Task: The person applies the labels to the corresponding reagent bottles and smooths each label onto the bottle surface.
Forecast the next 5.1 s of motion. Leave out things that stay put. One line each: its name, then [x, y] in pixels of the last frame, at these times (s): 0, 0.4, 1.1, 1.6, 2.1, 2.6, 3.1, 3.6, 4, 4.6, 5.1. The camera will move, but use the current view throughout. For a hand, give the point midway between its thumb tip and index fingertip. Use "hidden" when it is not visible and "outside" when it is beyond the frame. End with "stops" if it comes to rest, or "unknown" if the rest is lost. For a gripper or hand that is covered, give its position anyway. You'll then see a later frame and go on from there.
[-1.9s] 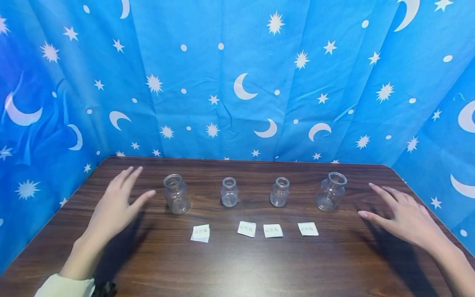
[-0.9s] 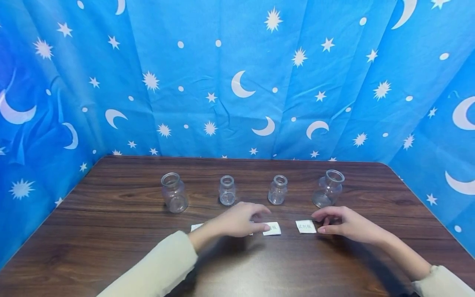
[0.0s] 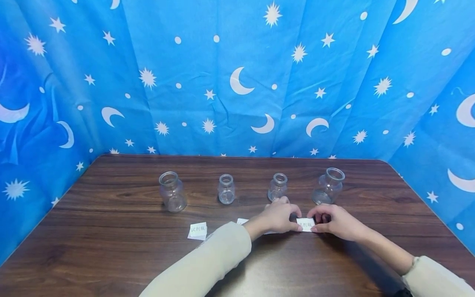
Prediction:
white paper label with handwriting: [306, 224] [309, 228] [309, 223] [305, 218] [307, 211] [306, 214] [306, 213] [306, 215] [308, 214] [297, 208] [279, 200]
left hand: [303, 224] [302, 224] [304, 216] [299, 210] [306, 208] [310, 211] [308, 210] [309, 211] [310, 210] [294, 204] [280, 199]
right hand: [312, 223] [316, 224] [317, 218] [319, 216] [317, 210] [311, 212] [312, 210] [311, 212] [313, 210] [324, 210] [327, 216]

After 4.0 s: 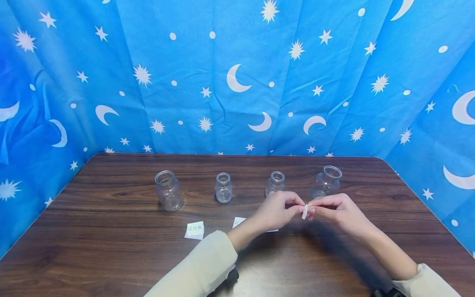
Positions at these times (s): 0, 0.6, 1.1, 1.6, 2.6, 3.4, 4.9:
white paper label with handwriting: [305, 212] [294, 207] [277, 199] [278, 201] [291, 198] [294, 202] [323, 193]
white label backing paper: hidden [309, 210] [317, 215] [314, 217] [307, 224] stops
left hand: [308, 208] [291, 203] [278, 198] [278, 199] [293, 197] [297, 201] [317, 191]
right hand: [310, 209] [321, 209] [324, 214] [320, 216] [299, 205] [300, 205] [333, 197]

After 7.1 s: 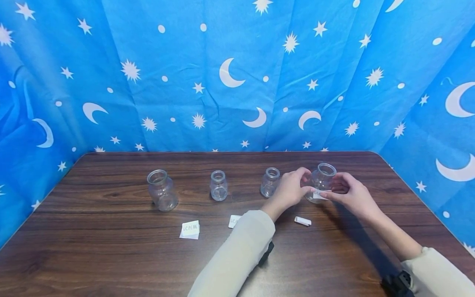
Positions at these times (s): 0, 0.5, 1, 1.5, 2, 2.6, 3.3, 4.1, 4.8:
left hand: [315, 181] [315, 182] [316, 182] [315, 182] [315, 182] [304, 192] [264, 221] stops
right hand: [328, 186] [327, 186] [327, 188] [329, 188] [330, 184] [338, 182] [303, 215] [273, 220] [275, 224]

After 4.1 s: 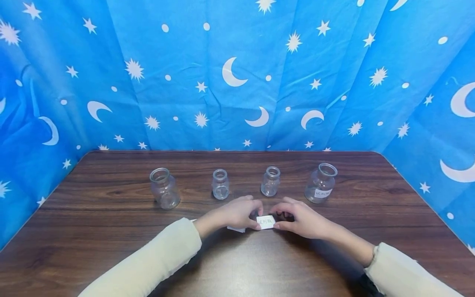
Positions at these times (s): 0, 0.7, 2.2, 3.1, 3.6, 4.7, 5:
white paper label with handwriting: [266, 222] [267, 225] [271, 208] [270, 214] [266, 206] [258, 210] [264, 206]
white label backing paper: hidden hidden hidden hidden [274, 207] [267, 220] [265, 221]
left hand: [263, 222] [263, 222] [268, 205] [270, 211] [261, 207] [256, 207] [262, 204]
right hand: [275, 220] [277, 223] [279, 210] [275, 215] [282, 209] [282, 217] [276, 211]

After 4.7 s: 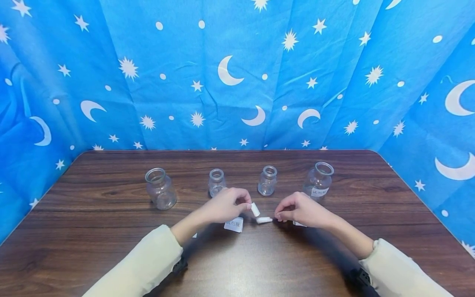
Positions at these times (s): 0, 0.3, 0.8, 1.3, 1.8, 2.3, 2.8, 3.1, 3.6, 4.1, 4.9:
white paper label with handwriting: [255, 210] [261, 206] [266, 205] [267, 199] [269, 192] [270, 191] [269, 189] [268, 191] [270, 191] stops
left hand: [253, 207] [259, 204] [266, 204] [263, 197] [265, 191] [266, 192] [265, 190] [264, 190] [265, 185] stops
right hand: [279, 216] [273, 210] [270, 210] [275, 204] [276, 195] [277, 195] [278, 188] [277, 188] [278, 188] [275, 189] [273, 190]

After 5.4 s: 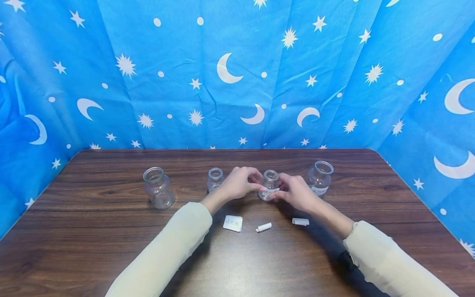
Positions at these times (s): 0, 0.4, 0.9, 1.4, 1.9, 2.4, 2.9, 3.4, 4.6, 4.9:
left hand: [267, 184] [266, 183] [265, 185] [265, 186] [265, 186] [265, 186] [266, 181] [255, 198] [234, 223] [236, 216]
right hand: [275, 191] [275, 190] [275, 191] [274, 191] [275, 190] [276, 189] [277, 185] [280, 194] [243, 225] [248, 223]

